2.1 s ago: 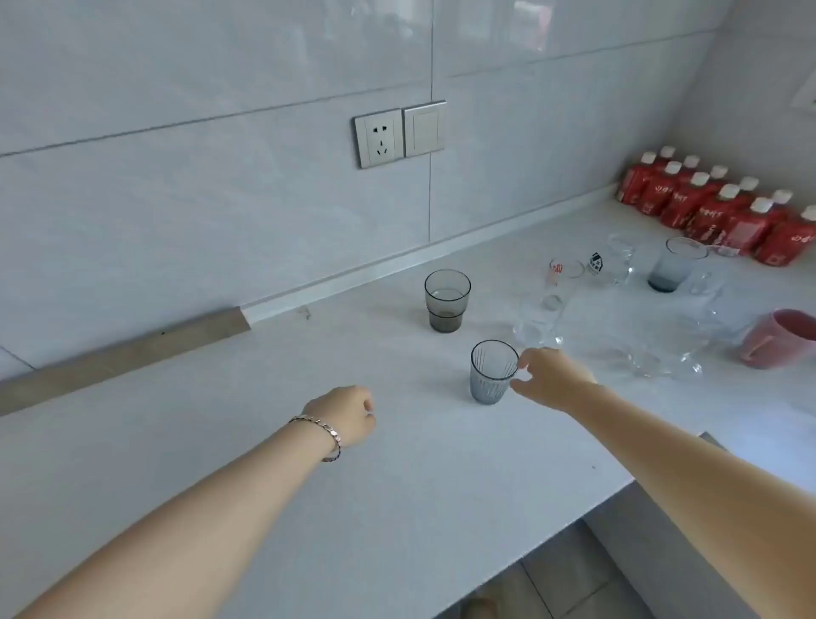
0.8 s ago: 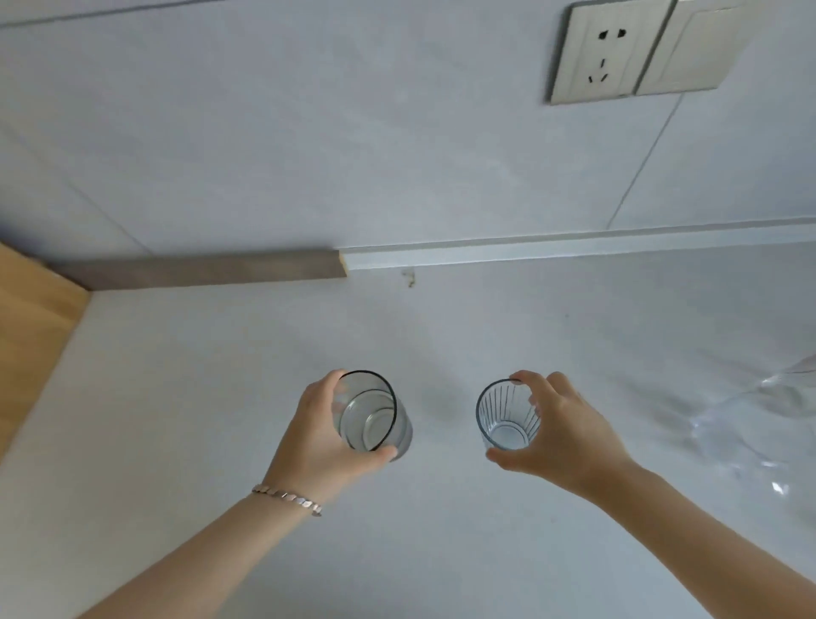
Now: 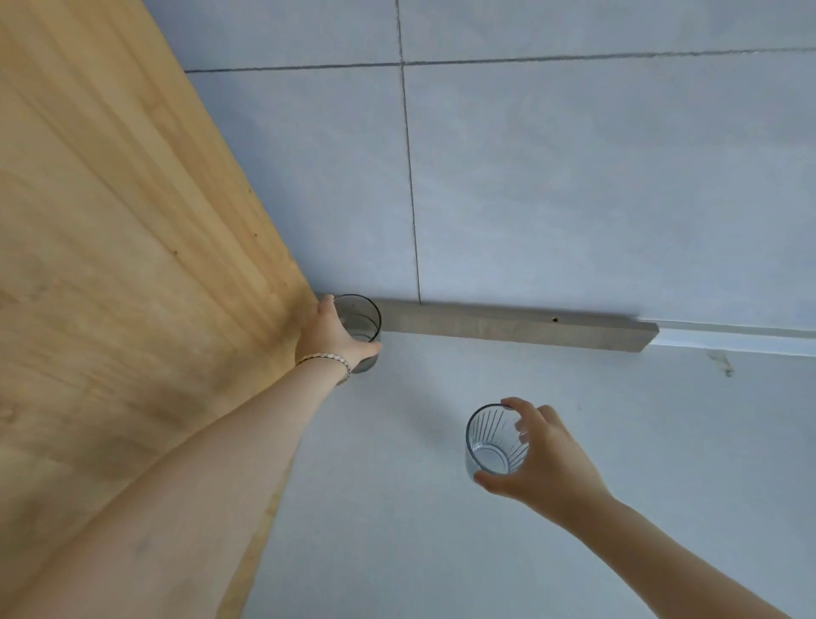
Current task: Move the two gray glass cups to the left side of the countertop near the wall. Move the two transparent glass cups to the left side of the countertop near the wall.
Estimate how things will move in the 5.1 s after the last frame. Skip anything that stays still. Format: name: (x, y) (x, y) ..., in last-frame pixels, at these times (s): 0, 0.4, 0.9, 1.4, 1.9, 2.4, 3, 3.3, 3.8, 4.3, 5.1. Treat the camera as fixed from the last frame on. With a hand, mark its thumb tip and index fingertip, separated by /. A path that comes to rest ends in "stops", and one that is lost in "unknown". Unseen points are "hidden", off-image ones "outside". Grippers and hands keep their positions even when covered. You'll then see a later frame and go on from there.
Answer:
smoky gray glass tumbler: (357, 329) (353, 320) (351, 316) hidden hidden hidden hidden (336, 325) stops
ribbed gray glass tumbler: (496, 442) (418, 339) (392, 326) stops
clear glass mug: outside outside outside outside outside outside outside (711, 550) (455, 387) (448, 340) (435, 329)
clear faceted glass mug: outside outside outside outside outside outside outside outside (606, 448) (509, 361) (492, 341)
left hand: (381, 344)/(333, 298) (374, 332)/(325, 287) (358, 379)/(342, 322) (645, 512)/(631, 496) outside outside outside outside/(762, 519) (476, 412)/(462, 346) (457, 352)/(449, 296) (478, 363)/(471, 324)
right hand: (471, 474)/(495, 395) (398, 353)/(426, 303) (415, 378)/(432, 336) (810, 595)/(790, 557) outside outside outside outside (590, 487)/(604, 402) (491, 376)/(520, 328) (518, 405)/(531, 380)

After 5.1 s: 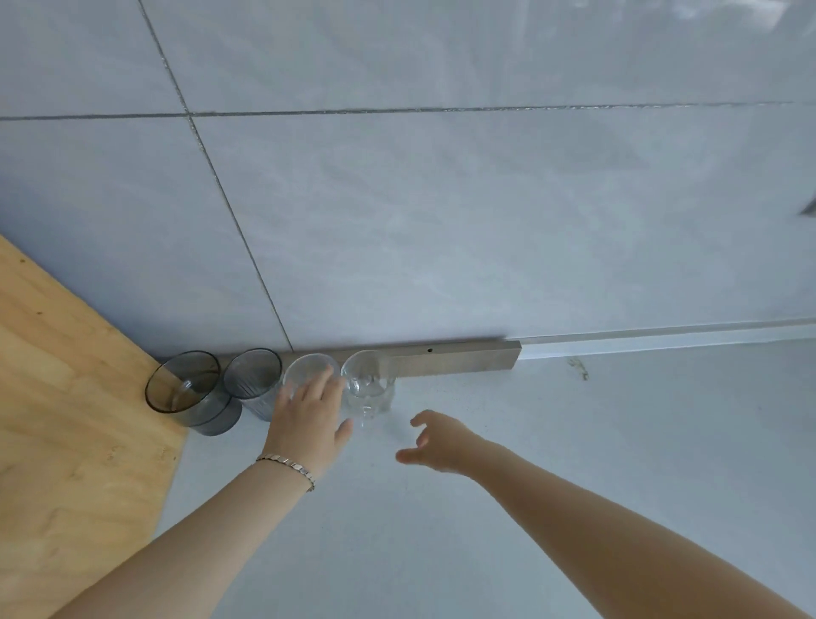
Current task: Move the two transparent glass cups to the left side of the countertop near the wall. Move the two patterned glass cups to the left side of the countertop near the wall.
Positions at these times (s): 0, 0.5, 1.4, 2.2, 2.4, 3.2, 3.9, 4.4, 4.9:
glass with red lettering: outside outside outside outside outside (339, 572) (281, 557) (185, 472) (156, 455)
glass jar mug with black logo: outside outside outside outside outside (464, 418) (425, 380) stops
left hand: (350, 414)/(341, 372) (669, 551)/(669, 550) outside outside outside (365, 580)/(321, 502) (315, 564)/(276, 498) (202, 477)/(174, 435) (215, 492)/(189, 432)
right hand: (395, 453)/(412, 419) outside/(811, 587) outside outside outside (444, 423)/(468, 382) (412, 398)/(444, 378) (413, 474)/(412, 454) (469, 468)/(458, 457)

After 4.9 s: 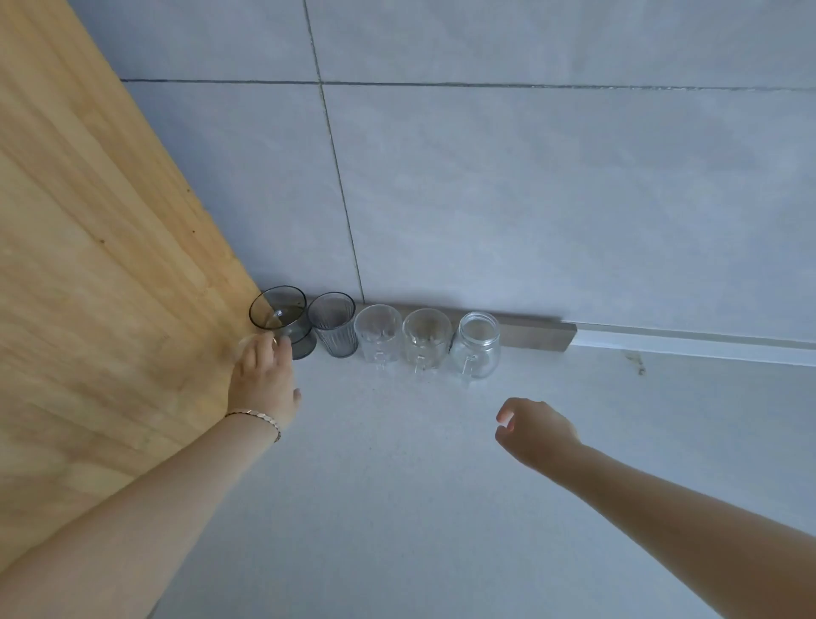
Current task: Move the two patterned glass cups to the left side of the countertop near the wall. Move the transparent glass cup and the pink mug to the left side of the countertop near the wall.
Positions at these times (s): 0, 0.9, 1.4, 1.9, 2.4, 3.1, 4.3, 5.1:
clear glass mug: outside outside outside outside outside (574, 501) (316, 369) (312, 365)
pink mug: outside outside outside outside outside (752, 546) (367, 401) (351, 370)
left hand: (293, 395)/(280, 345) outside outside outside outside (648, 570)/(583, 461) (327, 419)/(294, 365) (328, 388)/(296, 336)
right hand: (506, 421)/(497, 413) outside outside outside outside (783, 603)/(743, 478) (355, 440)/(376, 365) (332, 393)/(378, 338)

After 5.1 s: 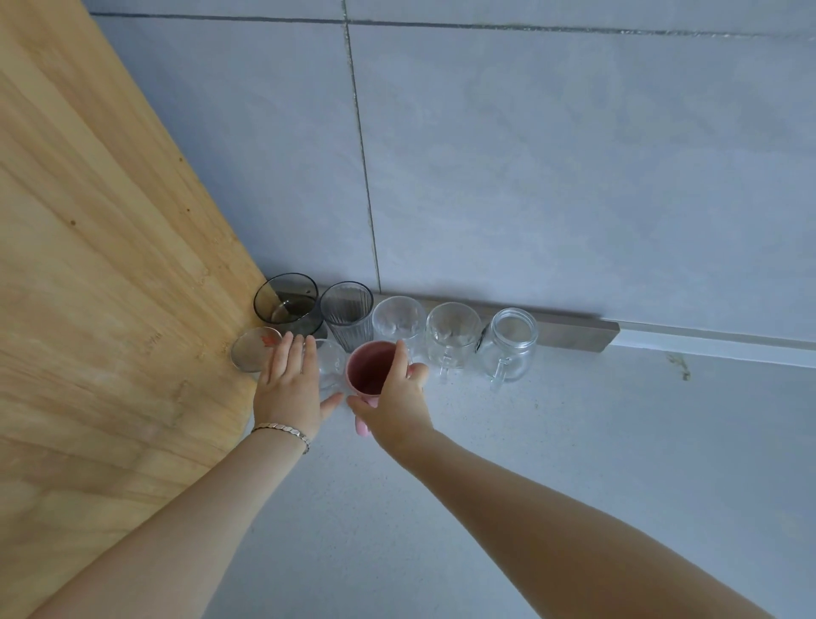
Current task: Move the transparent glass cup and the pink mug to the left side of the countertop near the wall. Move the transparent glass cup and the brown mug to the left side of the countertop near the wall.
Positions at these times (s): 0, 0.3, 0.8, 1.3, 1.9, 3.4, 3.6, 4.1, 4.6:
glass cup with brown sleeve: hidden hidden hidden hidden hidden outside outside outside (323, 558)
clear glass mug: hidden hidden hidden hidden hidden hidden outside outside (448, 439)
left hand: (343, 391)/(307, 332) (383, 424)/(373, 418) outside unknown
right hand: (349, 399)/(400, 336) (475, 483)/(476, 451) outside unknown

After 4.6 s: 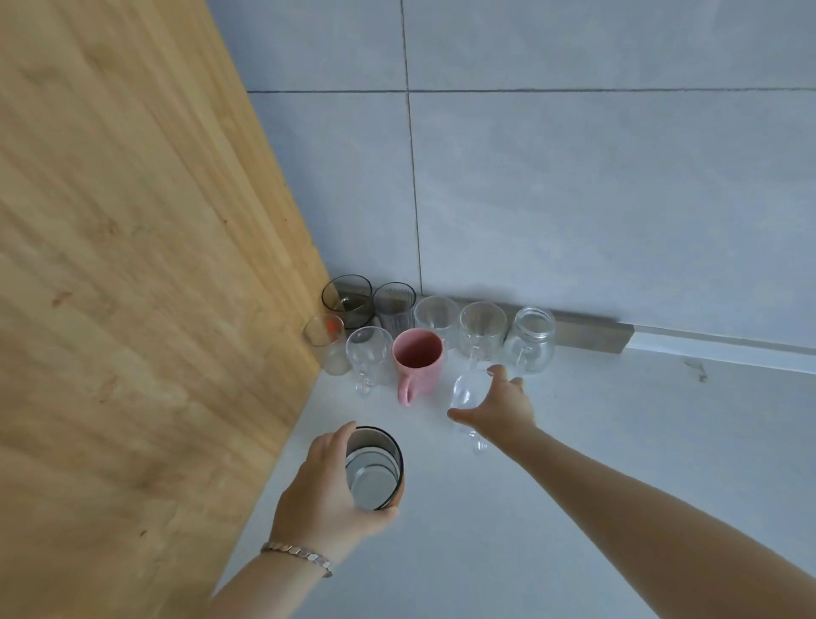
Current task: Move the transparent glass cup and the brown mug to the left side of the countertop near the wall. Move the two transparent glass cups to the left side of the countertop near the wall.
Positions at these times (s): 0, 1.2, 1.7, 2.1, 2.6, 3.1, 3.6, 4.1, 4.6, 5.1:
glass cup with brown sleeve: (372, 470) (527, 430) (521, 387) stops
clear glass mug: (473, 400) (468, 362) (468, 362) (461, 359) (461, 371) stops
left hand: (401, 498)/(360, 416) (517, 432)/(499, 376) (474, 381)/(467, 334) (464, 398)/(475, 362) outside unknown
right hand: (447, 415)/(486, 372) (491, 467)/(539, 405) (489, 414)/(542, 372) (521, 466)/(537, 443) outside unknown

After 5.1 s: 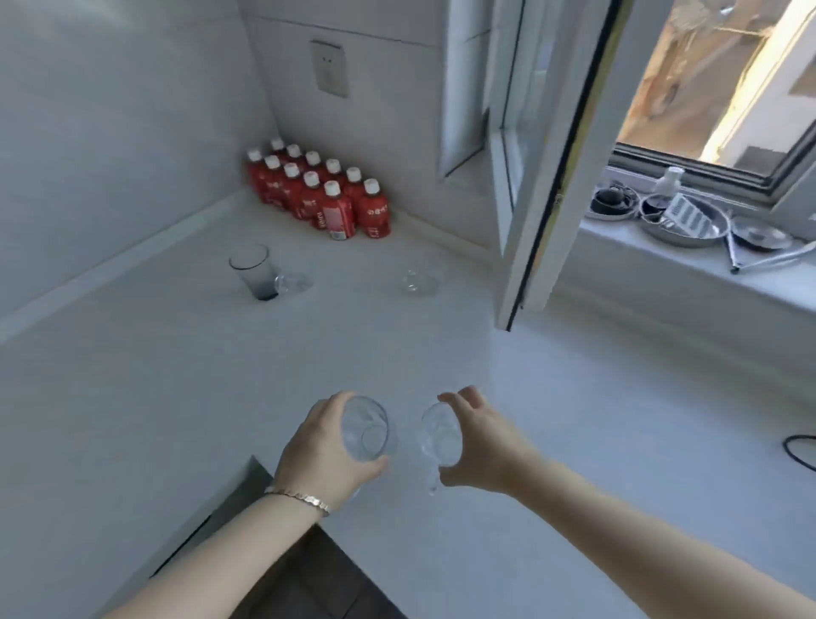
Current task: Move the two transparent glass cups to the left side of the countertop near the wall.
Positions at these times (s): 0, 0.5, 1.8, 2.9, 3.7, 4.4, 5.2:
clear glass cup: (366, 429) outside outside outside hidden hidden hidden
clear glass mug: (441, 435) outside outside outside hidden hidden hidden
left hand: (390, 455)/(357, 391) outside unknown
right hand: (436, 471)/(436, 388) outside outside outside outside (283, 420)/(301, 407) (397, 261)/(434, 243)

